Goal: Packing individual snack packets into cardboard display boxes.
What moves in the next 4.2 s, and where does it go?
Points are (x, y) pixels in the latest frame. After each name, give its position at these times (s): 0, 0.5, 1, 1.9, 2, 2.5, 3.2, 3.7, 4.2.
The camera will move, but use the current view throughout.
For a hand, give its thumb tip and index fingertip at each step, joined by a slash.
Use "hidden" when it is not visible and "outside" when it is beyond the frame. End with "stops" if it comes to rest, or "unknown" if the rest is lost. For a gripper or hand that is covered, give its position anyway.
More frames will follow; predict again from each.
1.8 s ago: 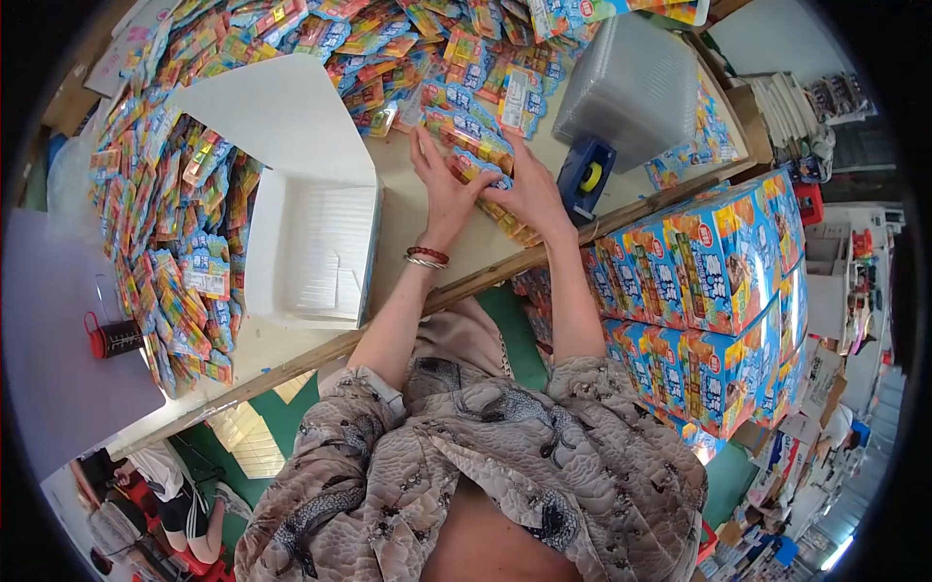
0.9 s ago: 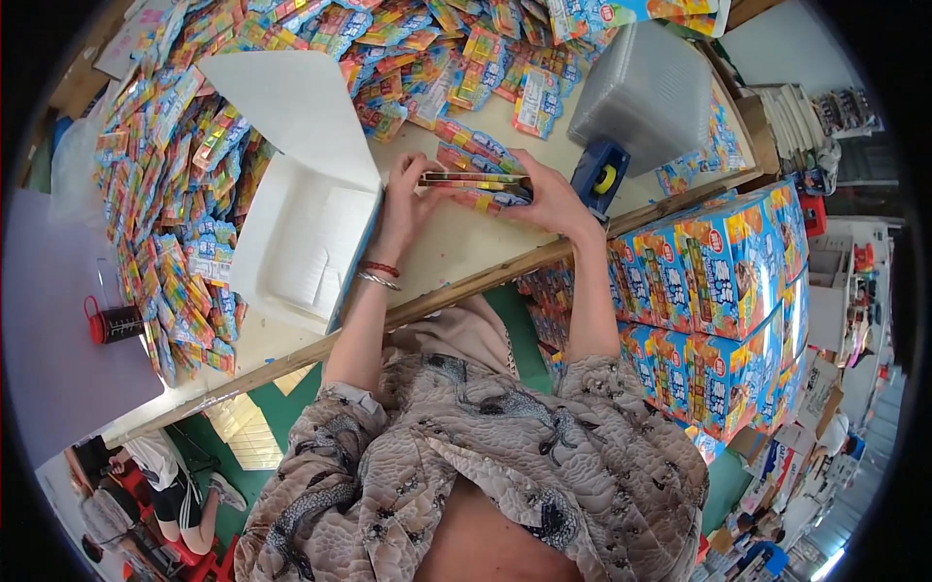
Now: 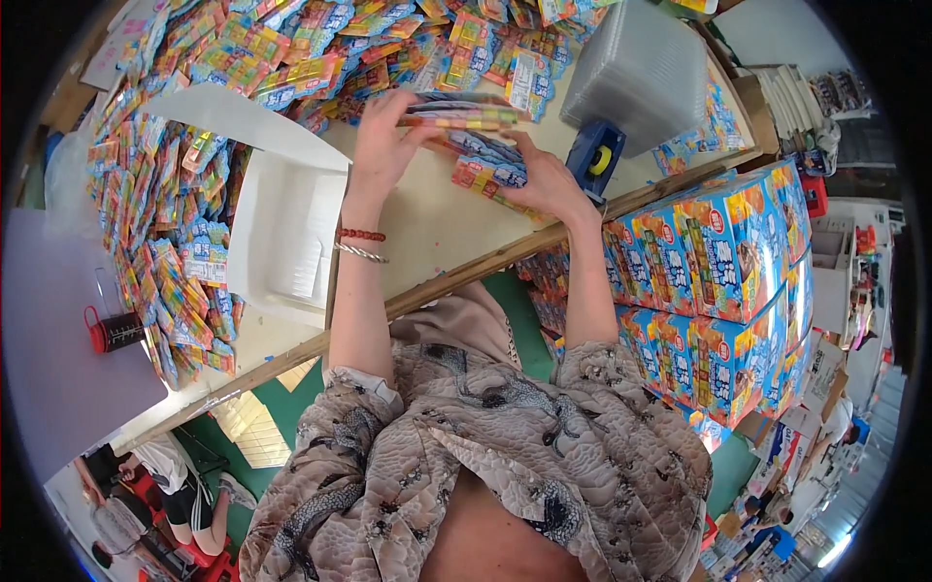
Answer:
thick stack of snack packets: (475, 140) (460, 180) (468, 171) (487, 190) (487, 191) (522, 186) (473, 205) (462, 207) (476, 203)
colorful snack packet: (529, 83) (529, 83) (529, 83) (529, 83) (529, 83) (529, 83) (529, 83) (526, 83) (495, 98)
left hand: (436, 129)/(419, 104) (440, 248)/(428, 187) (469, 208)/(427, 136) (475, 225)/(453, 152) (474, 225)/(454, 151) (507, 222)/(502, 144) (458, 243)/(433, 180) (451, 246)/(427, 184) (459, 234)/(433, 172)
right hand: (504, 192)/(510, 141) (488, 186)/(477, 150) (480, 172)/(480, 134) (545, 117)/(539, 130) (561, 117)/(546, 126) (591, 165)/(586, 147) (533, 147)/(496, 135) (527, 108)/(519, 69) (493, 114)/(490, 108)

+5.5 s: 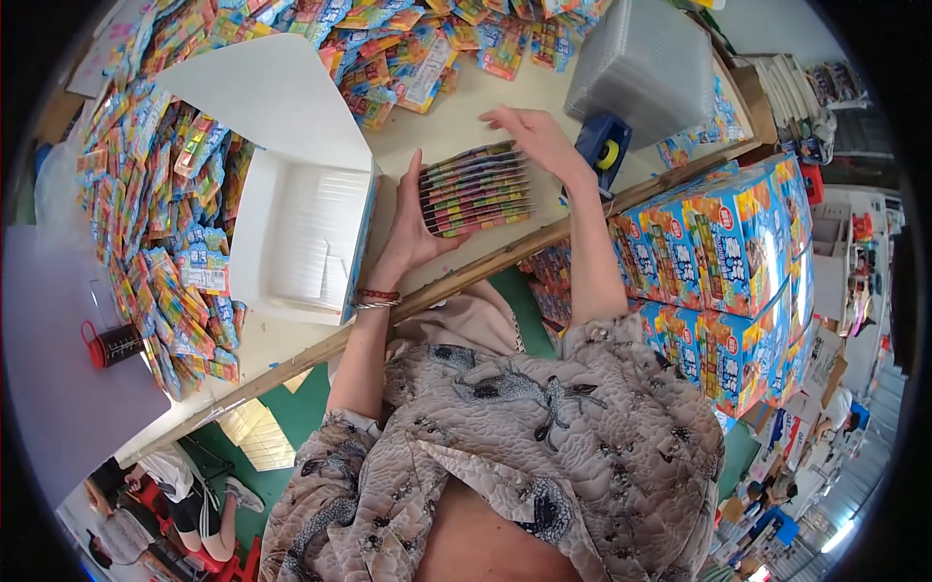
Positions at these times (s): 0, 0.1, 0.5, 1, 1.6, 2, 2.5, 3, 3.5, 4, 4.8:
thick stack of snack packets: (475, 189) (477, 190) (478, 201) (474, 207) (471, 204) (469, 201) (472, 198) (472, 205) (485, 210) (275, 232) (303, 255)
left hand: (473, 235)/(413, 153) (473, 234)/(414, 154) (468, 248)/(407, 161) (464, 250)/(402, 162) (467, 251)/(390, 165) (464, 248)/(399, 167) (462, 248)/(454, 183) (467, 248)/(409, 170) (478, 248)/(435, 178) (256, 282)/(225, 182) (281, 289)/(284, 205)
right hand: (496, 115)/(484, 123) (535, 132)/(494, 122) (574, 154)/(522, 127) (537, 182)/(521, 146) (517, 180)/(513, 152) (520, 171)/(512, 151) (520, 168)/(514, 148) (520, 177)/(517, 146) (510, 243)/(523, 165) (327, 289)/(349, 162) (332, 287)/(344, 239)

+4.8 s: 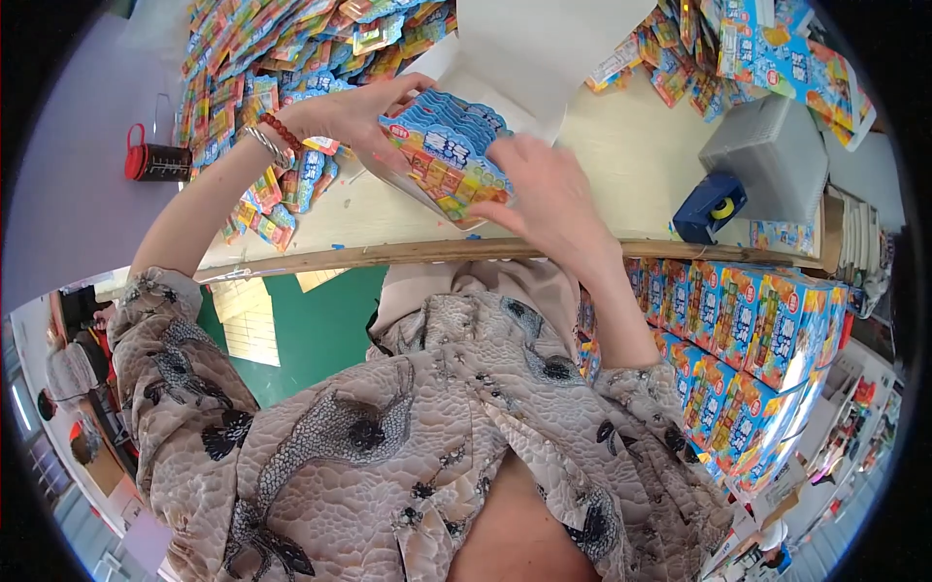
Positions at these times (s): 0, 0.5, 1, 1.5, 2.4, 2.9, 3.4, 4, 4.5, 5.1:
thick stack of snack packets: (449, 150) (439, 162) (434, 166) (426, 181) (407, 179) (419, 168) (424, 162) (462, 154) (469, 148) (463, 157)
left hand: (402, 171)/(444, 97) (399, 170)/(434, 102) (433, 137)/(431, 120) (405, 171)/(434, 137) (402, 170)/(438, 137) (404, 169)/(447, 132) (410, 164)/(452, 130) (496, 131)/(489, 111) (504, 117)/(502, 102) (499, 117)/(493, 109)
right hand: (471, 191)/(503, 155) (461, 203)/(478, 208) (451, 225)/(461, 227) (547, 139)/(557, 152) (420, 188)/(446, 179) (414, 199)/(414, 191) (412, 203)/(415, 192) (464, 176)/(478, 169) (478, 183)/(483, 168) (476, 184)/(474, 173)

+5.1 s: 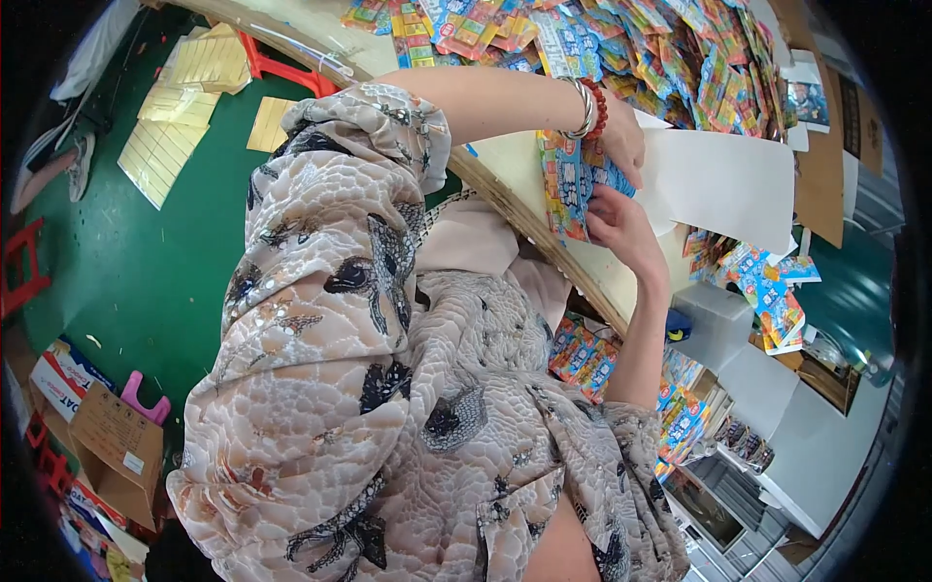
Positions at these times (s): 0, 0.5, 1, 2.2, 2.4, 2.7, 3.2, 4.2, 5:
white cardboard display box: (623, 180) (623, 180) (623, 180) (679, 242) (682, 252) (689, 256) stops
thick stack of snack packets: (580, 180) (579, 183) (574, 188) (638, 250) (651, 262) (644, 253) (634, 241) (669, 264) (669, 264)
left hand: (639, 189)/(619, 169) (633, 193)/(620, 170) (630, 192)/(618, 169) (613, 250)/(670, 241) (624, 263)/(680, 240) (668, 274)/(679, 232) (673, 239)/(653, 222) (595, 8)/(591, 1) (622, 18)/outside
right hand: (585, 211)/(582, 200) (596, 210)/(595, 204) (586, 225)/(584, 216) (678, 281)/(706, 273) (686, 270)/(704, 268) (685, 279)/(704, 263) (665, 273)/(664, 256) (646, 95)/(628, 94) (650, 55)/(630, 56)

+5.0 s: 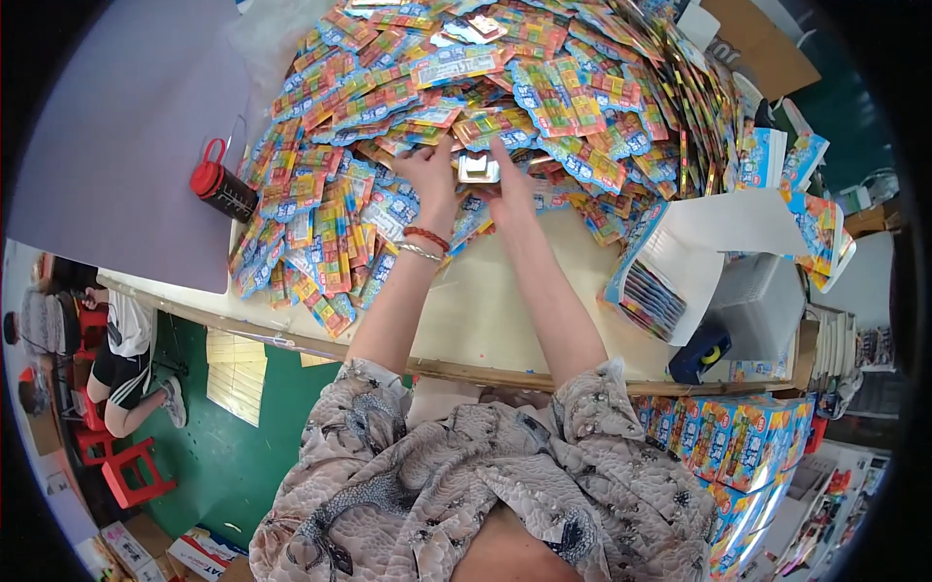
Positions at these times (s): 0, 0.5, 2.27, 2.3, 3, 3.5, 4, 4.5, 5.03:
thin stack of snack packets: hidden hidden (553, 252) (546, 256) (575, 259) (581, 317) (574, 315) (588, 326) (524, 339)
left hand: (445, 139)/(409, 149) (460, 199)/(435, 184) (467, 306)/(476, 275) (468, 306)/(476, 276) (485, 330)/(502, 304) (502, 313)/(503, 284) (518, 309)/(517, 275) (481, 330)/(472, 311) (525, 315)/(522, 313)
right hand: (491, 142)/(491, 149) (510, 183)/(522, 178) (583, 274)/(609, 261) (577, 274)/(601, 264) (585, 256)/(584, 248) (584, 327)/(587, 296) (578, 321)/(592, 296) (585, 335)/(605, 303) (543, 361)/(540, 325)

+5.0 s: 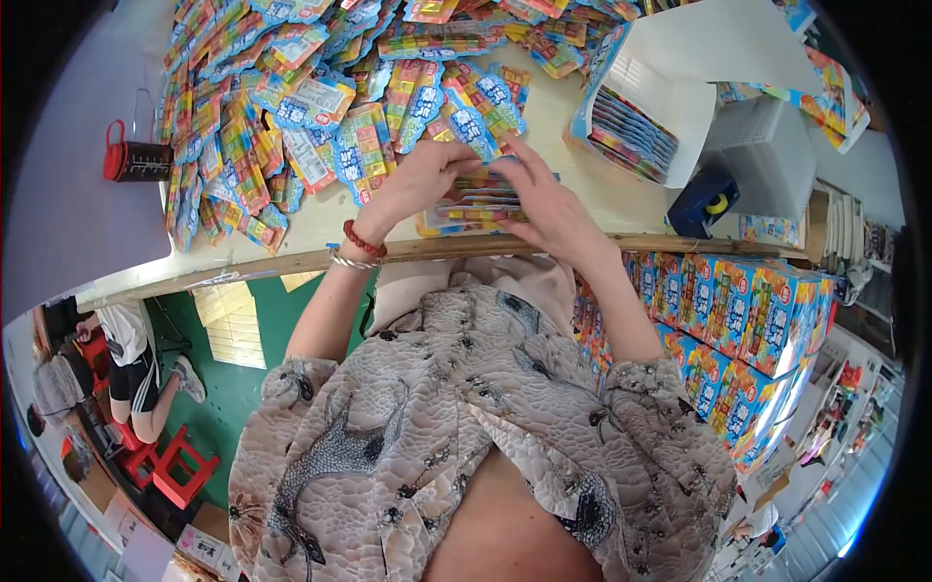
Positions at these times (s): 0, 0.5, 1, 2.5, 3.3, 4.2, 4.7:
thin stack of snack packets: (481, 196) (513, 175) (543, 152) (574, 183) (470, 197) (451, 222) (450, 220)
colorful snack packet: (459, 221) (502, 204) (463, 200) hidden hidden hidden hidden
colorful snack packet: (469, 125) (469, 125) (469, 125) (469, 125) (469, 125) (465, 128) (457, 192)
left hand: (475, 168)/(475, 168) (485, 227)/(476, 167) (433, 209)/(424, 205) (551, 195)/(560, 112) (452, 228)/(444, 142) (439, 245)/(424, 206) (438, 243)/(419, 185)
right hand: (508, 218)/(492, 175) (545, 196)/(539, 145) (558, 189)/(551, 149) (578, 225)/(621, 176) (493, 221)/(510, 167) (490, 150)/(499, 109) (507, 188)/(511, 166)

